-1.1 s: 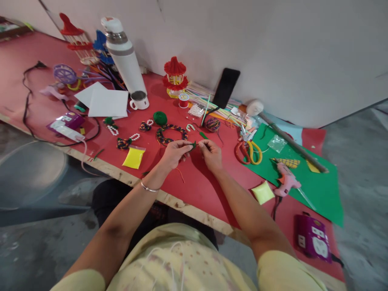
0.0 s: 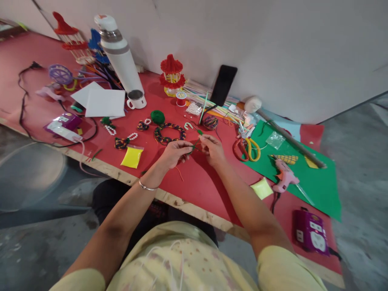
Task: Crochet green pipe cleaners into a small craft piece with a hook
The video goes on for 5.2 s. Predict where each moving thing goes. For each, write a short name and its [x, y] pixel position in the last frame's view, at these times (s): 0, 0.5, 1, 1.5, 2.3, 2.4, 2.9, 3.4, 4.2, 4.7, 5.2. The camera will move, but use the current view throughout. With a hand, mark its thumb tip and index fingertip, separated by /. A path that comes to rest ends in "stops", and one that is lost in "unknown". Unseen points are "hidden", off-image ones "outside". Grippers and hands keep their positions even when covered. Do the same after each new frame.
right hand: [199, 137]/[199, 139] [199, 138]/[201, 142] [197, 141]/[198, 144] [196, 148]/[197, 152] [190, 148]/[193, 153] [189, 148]/[193, 151] [196, 143]/[196, 139] [194, 144]/[193, 145] [191, 147]/[190, 147] stops

